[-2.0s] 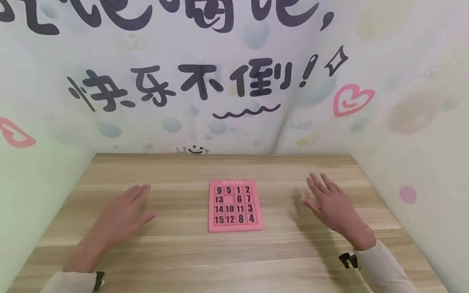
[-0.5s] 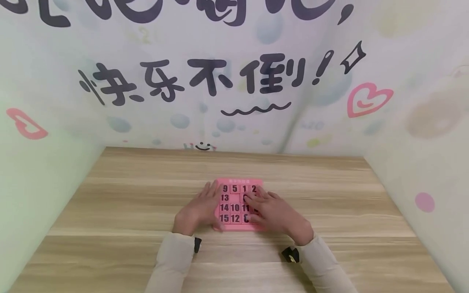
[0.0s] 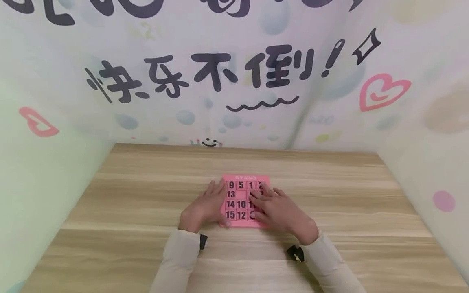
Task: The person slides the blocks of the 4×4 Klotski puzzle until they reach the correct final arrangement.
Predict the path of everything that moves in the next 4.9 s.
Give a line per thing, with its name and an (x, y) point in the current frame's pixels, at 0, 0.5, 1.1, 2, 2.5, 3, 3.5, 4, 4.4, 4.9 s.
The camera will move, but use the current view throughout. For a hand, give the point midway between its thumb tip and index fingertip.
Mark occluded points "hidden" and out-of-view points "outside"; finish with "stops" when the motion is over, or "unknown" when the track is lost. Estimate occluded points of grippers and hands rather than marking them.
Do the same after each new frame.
pink tile number 6: (251, 195) (251, 195) (249, 195) (241, 194) stops
right hand: (249, 206) (247, 206) (245, 206) (237, 206) (245, 202) (259, 201) stops

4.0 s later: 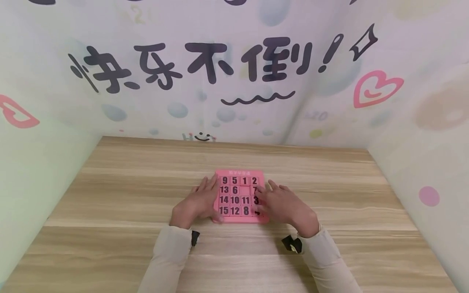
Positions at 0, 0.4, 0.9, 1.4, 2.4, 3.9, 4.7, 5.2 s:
pink tile number 7: (255, 190) (254, 191) (254, 190) (252, 190) (246, 190) stops
pink tile number 3: (256, 200) (256, 200) (256, 200) (256, 200) hidden (255, 198) (255, 193) (255, 190)

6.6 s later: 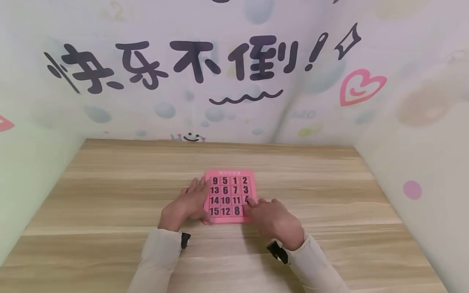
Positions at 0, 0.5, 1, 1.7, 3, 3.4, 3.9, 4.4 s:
pink tile number 8: (237, 211) (237, 210) (237, 210) (246, 210) hidden (247, 210) stops
right hand: (252, 213) (241, 218) (239, 223) (247, 220) (228, 222) (236, 222) (222, 220) (212, 225)

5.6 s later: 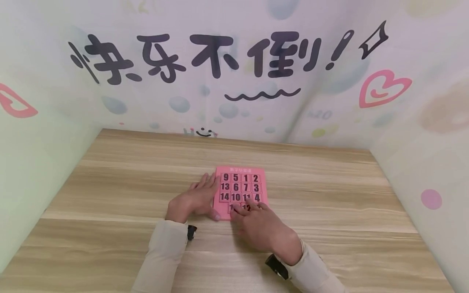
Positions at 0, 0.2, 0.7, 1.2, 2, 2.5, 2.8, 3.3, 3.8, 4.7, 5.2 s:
pink tile number 14: (224, 196) (224, 196) (224, 197) (225, 197) (224, 197) (224, 197) (224, 197) (225, 199) (225, 203) (226, 210) (225, 210)
right hand: (232, 222) (233, 222) (226, 206) (220, 210) (229, 212) (240, 219) (226, 209) (224, 209) (226, 211) (227, 217) (229, 218)

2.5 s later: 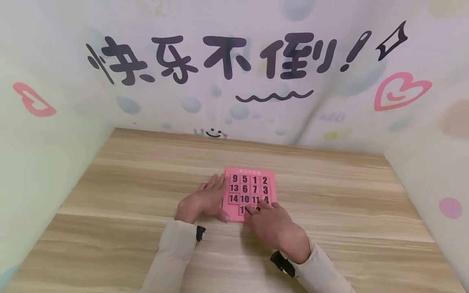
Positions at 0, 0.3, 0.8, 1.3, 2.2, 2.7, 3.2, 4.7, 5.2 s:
pink tile number 14: (233, 199) (234, 199) (234, 200) (234, 204) (235, 211) stops
pink tile number 13: (234, 188) (234, 188) (234, 188) (234, 188) (234, 188) (234, 188) (235, 190) (235, 199) (234, 200)
right hand: (249, 221) (235, 210) (233, 210) (235, 212) (236, 218) (239, 219) (232, 199) (234, 208) (233, 208)

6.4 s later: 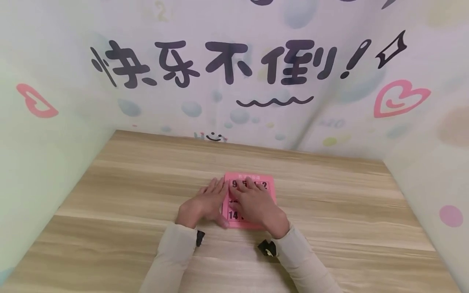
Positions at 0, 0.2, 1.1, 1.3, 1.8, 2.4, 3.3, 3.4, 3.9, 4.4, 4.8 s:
pink tile number 9: (234, 184) (235, 185) (235, 193) stops
pink tile number 5: (245, 183) (245, 183) (245, 183) (245, 183) (245, 184) (244, 184) (241, 184) (240, 184) (234, 184) stops

